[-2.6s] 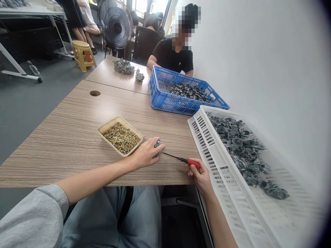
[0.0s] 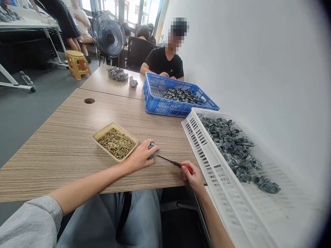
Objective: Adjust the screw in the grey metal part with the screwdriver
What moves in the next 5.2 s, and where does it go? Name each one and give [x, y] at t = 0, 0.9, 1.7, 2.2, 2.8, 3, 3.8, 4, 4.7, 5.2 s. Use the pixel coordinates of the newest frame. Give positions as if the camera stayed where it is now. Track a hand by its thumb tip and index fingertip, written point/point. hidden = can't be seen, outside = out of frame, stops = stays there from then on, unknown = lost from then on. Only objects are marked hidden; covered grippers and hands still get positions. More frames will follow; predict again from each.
right hand: [182, 165]/[181, 168] [188, 162]/[185, 171] [189, 162]/[183, 171] [188, 161]/[183, 171] [187, 162]/[184, 171] [186, 163]/[184, 169] [185, 164]/[185, 165] [185, 165]/[185, 163] stops

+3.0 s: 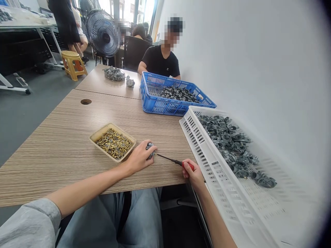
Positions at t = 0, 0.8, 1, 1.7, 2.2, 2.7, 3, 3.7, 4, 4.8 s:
right hand: [184, 162]/[182, 167] [183, 162]/[183, 163] [183, 163]/[183, 161] [185, 161]/[182, 160] [185, 162]/[184, 159] [185, 162]/[183, 161] [186, 162]/[184, 160] [185, 162]/[185, 163] [185, 161]/[185, 164] [185, 161]/[186, 166]

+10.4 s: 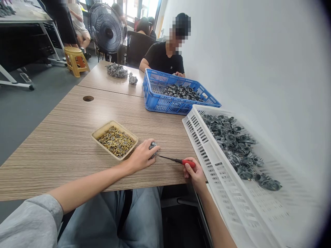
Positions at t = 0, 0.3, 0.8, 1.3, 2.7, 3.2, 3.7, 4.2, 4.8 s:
red-handled screwdriver: [178, 161] [178, 161] [181, 160] [181, 159] [183, 159] stops
left hand: [153, 156]/[159, 149] [153, 156]/[160, 149] [153, 154]/[159, 146] [154, 155]/[160, 145] [156, 161]/[162, 146] [157, 157]/[160, 142] [153, 158]/[160, 143] [157, 150]/[156, 140] [159, 152]/[158, 146]
right hand: [185, 163]/[185, 162] [186, 162]/[184, 162] [191, 161]/[187, 161] [192, 160]/[187, 160] [195, 159]/[189, 161] stops

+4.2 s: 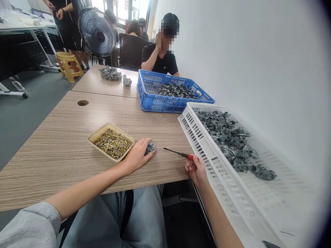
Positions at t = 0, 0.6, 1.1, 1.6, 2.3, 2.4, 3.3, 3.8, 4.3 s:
red-handled screwdriver: [183, 155] [182, 155] [177, 158] stops
left hand: [154, 150]/[153, 140] [156, 151]/[154, 146] [152, 146]/[154, 140] stops
right hand: [194, 155]/[189, 158] [193, 155]/[188, 159] [185, 159]/[183, 156] [185, 158]/[182, 155] [184, 157]/[181, 155] [184, 157]/[180, 155] [186, 156]/[181, 155] [187, 156]/[182, 160] [184, 156]/[184, 162]

